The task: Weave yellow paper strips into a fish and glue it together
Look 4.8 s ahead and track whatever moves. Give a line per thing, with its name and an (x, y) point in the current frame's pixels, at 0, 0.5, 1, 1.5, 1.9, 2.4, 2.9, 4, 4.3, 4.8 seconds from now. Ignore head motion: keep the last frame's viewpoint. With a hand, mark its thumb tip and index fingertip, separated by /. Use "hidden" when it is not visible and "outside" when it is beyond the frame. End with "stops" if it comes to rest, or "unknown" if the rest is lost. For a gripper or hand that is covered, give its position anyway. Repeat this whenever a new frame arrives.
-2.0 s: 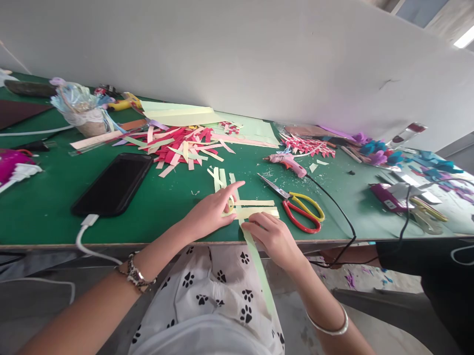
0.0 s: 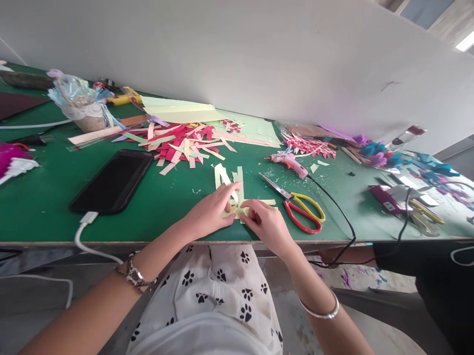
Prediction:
left hand: (234, 213)/(244, 186) (229, 205)/(249, 180) (228, 190)/(241, 182) (246, 213)/(243, 210) (237, 201)/(232, 206) (229, 202)/(226, 205) (230, 202)/(228, 205) (239, 211)/(243, 205) (235, 211)/(246, 209) (237, 210)/(242, 202)
right hand: (244, 216)/(243, 211) (245, 219)/(241, 215) (244, 221)/(241, 216) (244, 221)/(241, 214) (243, 212)/(246, 199) (240, 201)/(242, 201) (242, 200)/(243, 186) (246, 235)/(234, 232) (249, 234)/(237, 235) (245, 212)/(246, 215)

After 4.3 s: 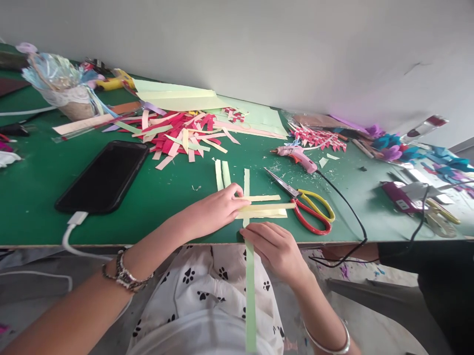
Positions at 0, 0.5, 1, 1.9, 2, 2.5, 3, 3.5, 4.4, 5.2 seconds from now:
woven pale yellow paper strips: (243, 206) (240, 205) (238, 204) (235, 202) stops
left hand: (239, 210)/(250, 208) (241, 210)/(245, 201) (231, 212)/(230, 194) (226, 218)/(229, 198) (225, 218)/(229, 199) (224, 216)/(228, 204) (226, 214)/(228, 206) (226, 213)/(228, 208) (232, 215)/(242, 212) (228, 213)/(229, 206)
right hand: (253, 237)/(240, 236) (249, 211)/(250, 215) (250, 221)/(251, 195) (244, 219)/(241, 196) (243, 220)/(242, 200) (243, 218)/(243, 203) (247, 217)/(247, 207) (244, 216)/(240, 204) (247, 169)/(244, 160) (247, 214)/(242, 201)

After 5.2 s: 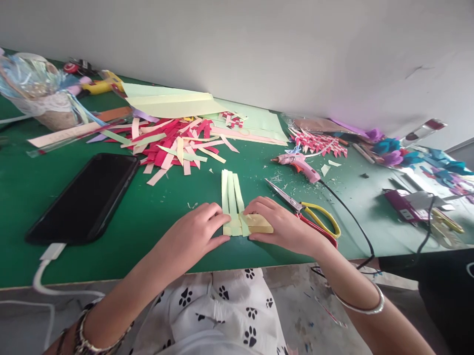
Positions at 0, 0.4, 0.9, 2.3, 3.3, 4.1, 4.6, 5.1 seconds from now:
left hand: (228, 235)/(229, 226) (227, 235)/(230, 228) (223, 234)/(223, 231) (237, 243)/(240, 228) (236, 242)/(241, 229) (243, 262)/(241, 229) (236, 272)/(241, 225) (225, 232)/(228, 218)
right hand: (249, 236)/(244, 220) (247, 233)/(242, 221) (248, 234)/(242, 223) (236, 184)/(232, 176) (241, 189)/(244, 187) (233, 186)/(230, 179) (234, 183)/(229, 168) (253, 233)/(243, 208)

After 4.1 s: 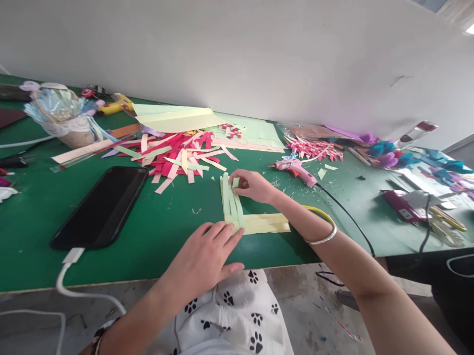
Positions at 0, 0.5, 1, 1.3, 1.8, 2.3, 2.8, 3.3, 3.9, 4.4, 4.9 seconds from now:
left hand: (245, 262)/(243, 232) (239, 272)/(243, 228) (229, 235)/(231, 221) (229, 233)/(229, 232) (228, 230)/(231, 236) (226, 233)/(231, 234) (229, 240)/(236, 236) (234, 245)/(238, 230) (256, 262)/(247, 230) (256, 263)/(246, 232) (255, 261)/(245, 236)
right hand: (235, 191)/(231, 185) (235, 189)/(230, 175) (255, 235)/(245, 212) (251, 231)/(243, 216) (248, 231)/(241, 221) (248, 232)/(243, 224) (250, 229)/(245, 224) (250, 229)/(247, 225) (241, 206)/(241, 186) (259, 232)/(259, 238) (259, 217)/(255, 210)

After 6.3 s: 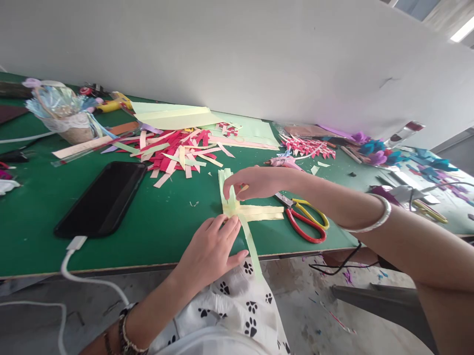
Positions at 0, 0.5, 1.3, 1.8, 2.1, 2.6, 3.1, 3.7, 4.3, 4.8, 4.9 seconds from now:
left hand: (247, 249)/(241, 227) (245, 247)/(239, 227) (246, 248)/(239, 224) (246, 248)/(241, 221) (247, 249)/(241, 221) (246, 249)/(243, 223) (247, 249)/(243, 222) (246, 250)/(242, 222) (246, 251)/(242, 221) (247, 252)/(243, 219) (243, 248)/(240, 215)
right hand: (239, 198)/(230, 202) (241, 204)/(237, 210) (252, 194)/(234, 191) (241, 215)/(239, 211) (238, 200)/(249, 206) (238, 200)/(248, 204) (240, 200)/(249, 204) (236, 200)/(244, 202) (294, 164)/(287, 163) unknown

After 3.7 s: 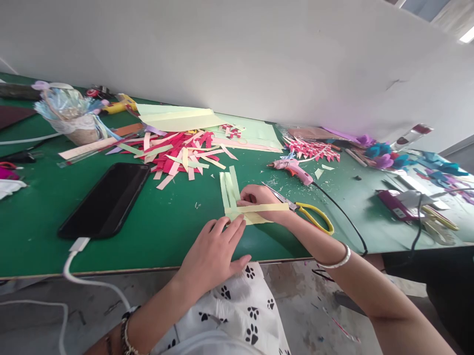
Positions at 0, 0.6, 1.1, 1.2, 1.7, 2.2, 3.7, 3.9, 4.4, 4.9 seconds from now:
left hand: (249, 254)/(245, 225) (249, 255)/(245, 224) (250, 257)/(246, 222) (246, 253)/(243, 219) (229, 226)/(230, 208) (236, 225)/(233, 209) (236, 224)/(234, 213) stops
right hand: (239, 203)/(247, 205) (299, 168)/(292, 166) unknown

